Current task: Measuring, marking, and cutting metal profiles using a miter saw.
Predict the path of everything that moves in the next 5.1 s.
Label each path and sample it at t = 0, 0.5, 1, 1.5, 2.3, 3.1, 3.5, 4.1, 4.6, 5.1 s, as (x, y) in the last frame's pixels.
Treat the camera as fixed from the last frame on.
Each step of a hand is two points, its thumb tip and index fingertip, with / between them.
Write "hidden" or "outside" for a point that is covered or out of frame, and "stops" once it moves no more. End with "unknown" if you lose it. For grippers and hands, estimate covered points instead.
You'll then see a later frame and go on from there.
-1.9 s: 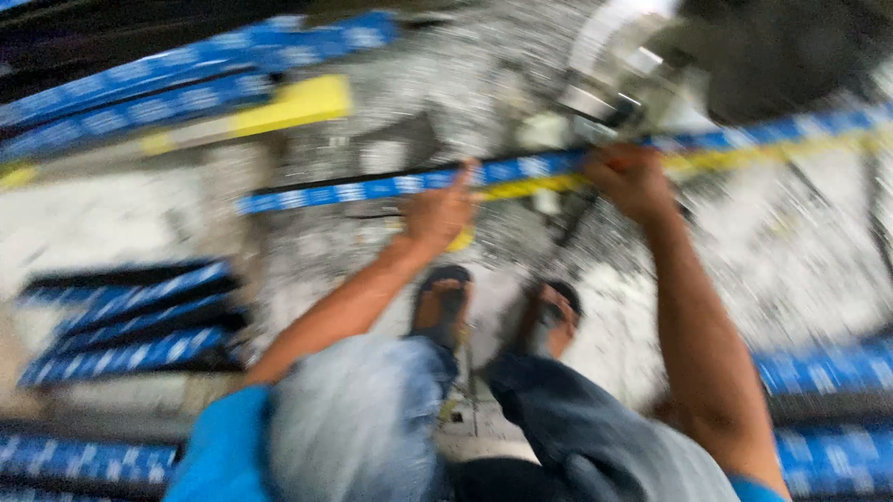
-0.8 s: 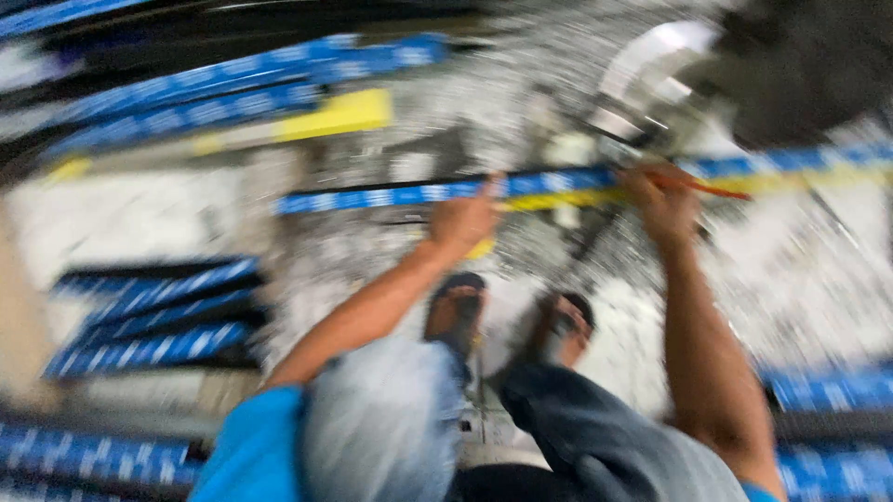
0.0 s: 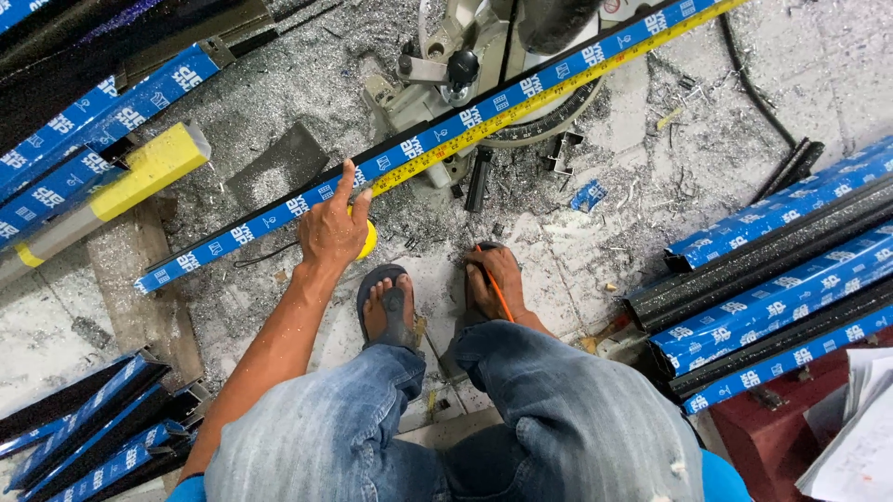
yellow tape measure: (364, 240) (368, 255) (469, 242) (489, 255) (581, 251) stops
orange pencil: (497, 291) (502, 290) (552, 266) (540, 259) (581, 256) (559, 265) stops
long black profile with blue film: (440, 134) (443, 136) (443, 136) (443, 136) (435, 130) (405, 114) (378, 146) (380, 175) (360, 193) (348, 182)
miter saw with teal handle: (509, 56) (509, 56) (509, 56) (509, 56) (509, 56) (515, 16) (530, 14) (531, 126) (466, 70) (448, 44)
left hand: (365, 197)/(348, 166) (389, 216)/(394, 212) (497, 200)/(485, 212) (517, 216)/(496, 207) (416, 155)/(380, 138) (435, 114)/(380, 79) (436, 112)/(389, 79) (430, 158)/(378, 123) (434, 157)/(388, 118) (433, 143)/(382, 104)
right hand: (469, 266)/(466, 256) (473, 270)/(473, 256) (520, 240)/(512, 221) (501, 245)/(514, 226) (594, 259)/(621, 235) outside (655, 45)/outside (622, 153)/(745, 40) (564, 178)/(636, 122) (557, 164)/(614, 112)

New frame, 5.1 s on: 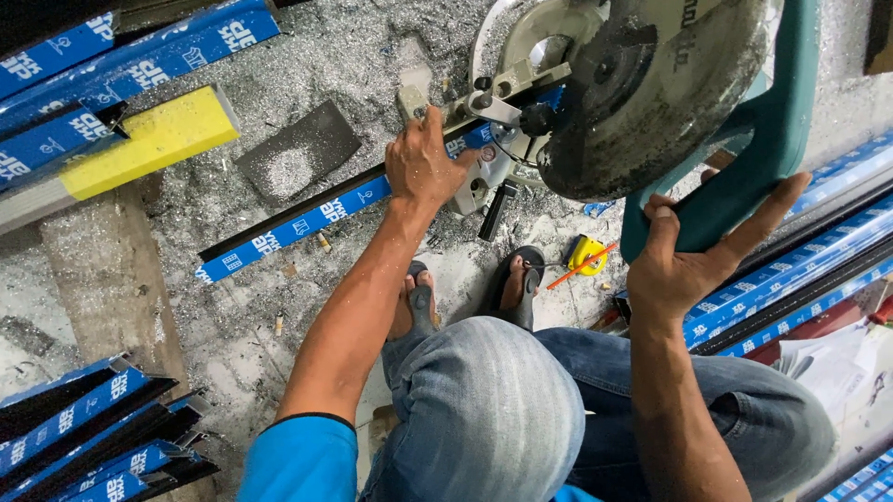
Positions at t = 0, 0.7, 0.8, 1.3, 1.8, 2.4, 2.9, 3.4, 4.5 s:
long black profile with blue film: (391, 184) (389, 184) (389, 184) (396, 179) (426, 174) (408, 181) (397, 180) (400, 181) (382, 180)
miter saw with teal handle: (649, 98) (651, 102) (650, 103) (708, 134) (812, 163) (816, 170) (816, 170) (816, 170) (651, 124)
left hand: (482, 152)/(434, 105) (481, 153)/(437, 115) (482, 151)/(437, 117) (483, 152)/(430, 106) (484, 167)/(439, 140) (481, 160)/(425, 116) (485, 155)/(428, 108) (482, 160)/(430, 116) (484, 149)/(433, 104)
right hand: (676, 208)/(797, 188) (676, 208)/(790, 194) (674, 208)/(788, 200) (717, 209)/(878, 171) (892, 97)/outside (529, 165)/(538, 146) (522, 150)/(548, 89) (743, 84)/(774, 65) (684, 209)/(810, 189)

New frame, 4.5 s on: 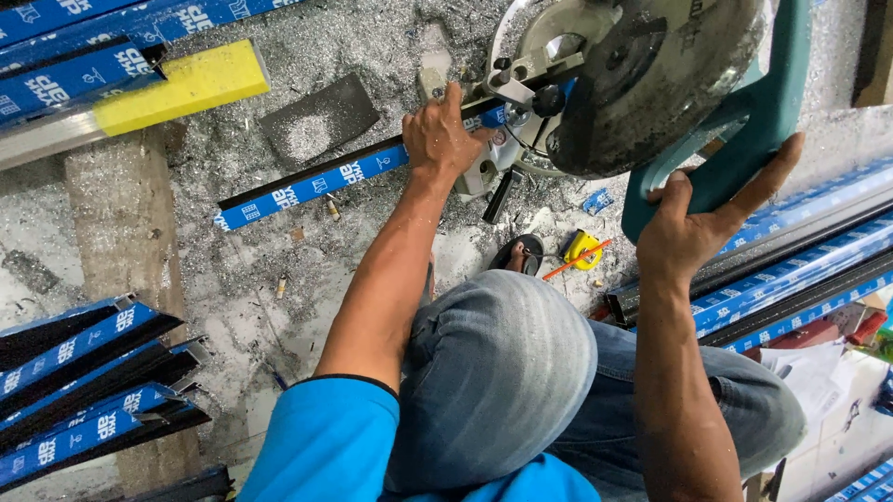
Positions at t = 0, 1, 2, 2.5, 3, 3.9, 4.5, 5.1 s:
long black profile with blue film: (398, 155) (435, 159) (487, 160) (469, 169) (422, 162) (351, 196) (317, 255) outside
short black metal bar: hidden hidden hidden hidden hidden hidden (460, 219) (717, 157)
miter saw with teal handle: (663, 84) (737, 134) (742, 135) (686, 124) (700, 136) (660, 62) stops
left hand: (499, 130)/(454, 83) (505, 135)/(452, 94) (501, 134)/(461, 113) (501, 138)/(463, 116) (462, 132)/(424, 107) (469, 178)/(427, 182) (454, 279)/(410, 210) outside
right hand: (685, 179)/(799, 149) (688, 192)/(805, 173) (633, 198)/(710, 182) (599, 203)/(661, 193) (779, 108)/(793, 100) (508, 187)/(495, 177) (495, 232)/(504, 217) (680, 170)/(686, 185)

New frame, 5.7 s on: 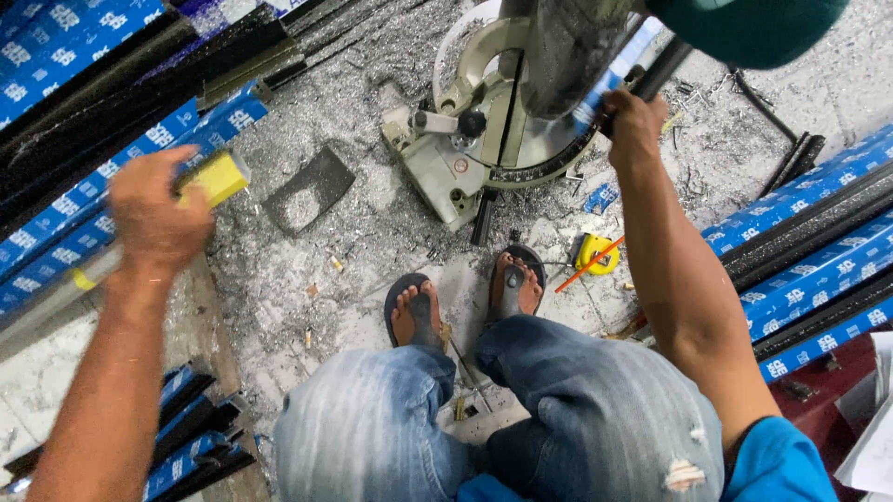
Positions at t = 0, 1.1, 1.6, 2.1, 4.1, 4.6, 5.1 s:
shorter mitered profile with blue film: (614, 77) (547, 206) (378, 263) (420, 259) (372, 191) (378, 193) (379, 195)
short black metal bar: (653, 81) (826, 256) (520, 180) (495, 225) hidden hidden hidden
miter saw with teal handle: (565, 70) (565, 70) (565, 70) (565, 70) (571, 56) (551, 61) (537, 64)
left hand: (192, 190)/(194, 151) (541, 242)/(515, 231) (403, 289)/(383, 273) (455, 268)/(435, 254) (438, 162)/(395, 132) (442, 160)/(398, 127) (447, 162)/(401, 127)
right hand: (609, 91)/(625, 92) (707, 310)/(697, 281) (543, 206)/(551, 214) (478, 247)/(488, 240) outside (588, 151)/(669, 58) (570, 160)/(628, 105)

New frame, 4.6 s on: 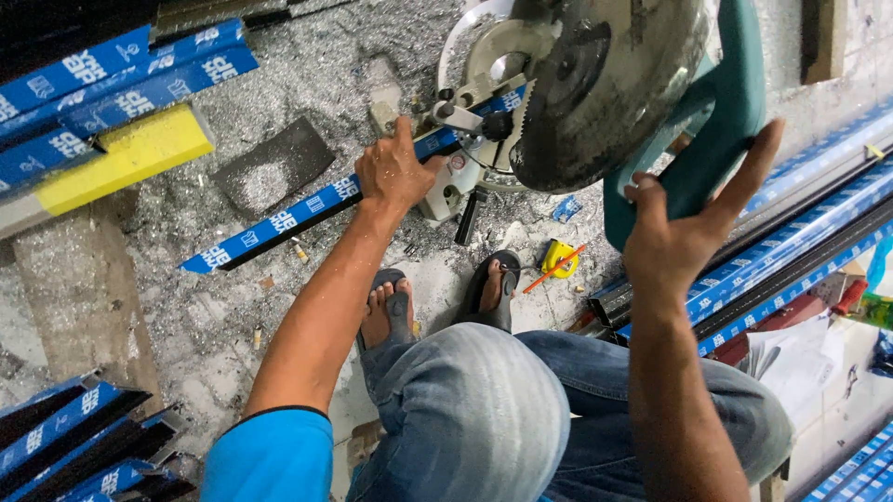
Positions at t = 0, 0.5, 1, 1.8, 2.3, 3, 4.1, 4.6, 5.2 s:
miter saw with teal handle: (614, 91) (601, 92) (601, 93) (597, 94) (599, 95) (624, 96) (630, 92) (630, 92) (627, 108)
right hand: (650, 184)/(780, 127) (626, 189)/(726, 157) (623, 190)/(723, 159) (623, 189)/(715, 162) (621, 198)/(723, 166) (772, 75)/(855, 34) (482, 132)/(507, 126) (590, 100)/(603, 81) (750, 106)/(832, 58)

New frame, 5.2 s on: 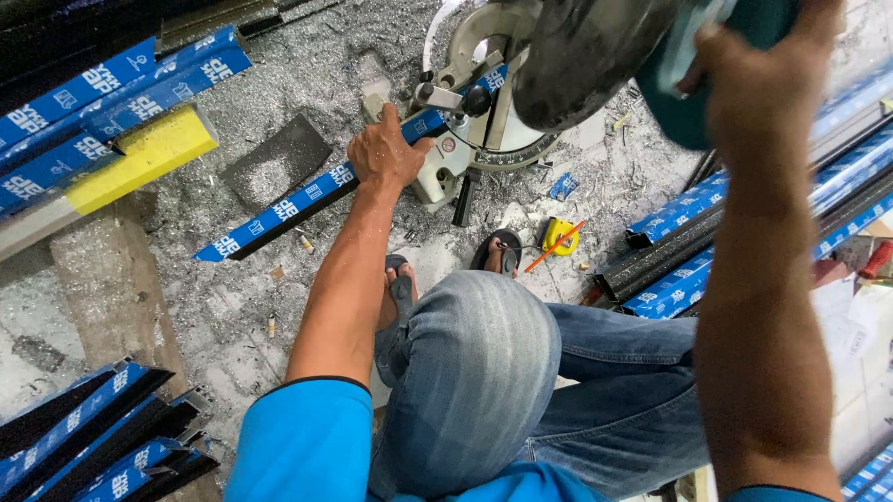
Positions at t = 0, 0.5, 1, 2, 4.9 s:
shorter mitered profile with blue film: (356, 170) (352, 171) (352, 168) (354, 166) (370, 157)
miter saw with teal handle: (593, 63) (552, 55) (551, 50) (548, 52) (614, 102)
left hand: (434, 140)/(386, 100) (432, 139)/(389, 107) (432, 137)/(397, 118) (427, 141)/(397, 115) (403, 156)/(361, 141)
right hand: (704, 40)/outside (592, 144)/(665, 88) (589, 143)/(659, 91) (580, 154)/(649, 103) (641, 63)/(614, 82)

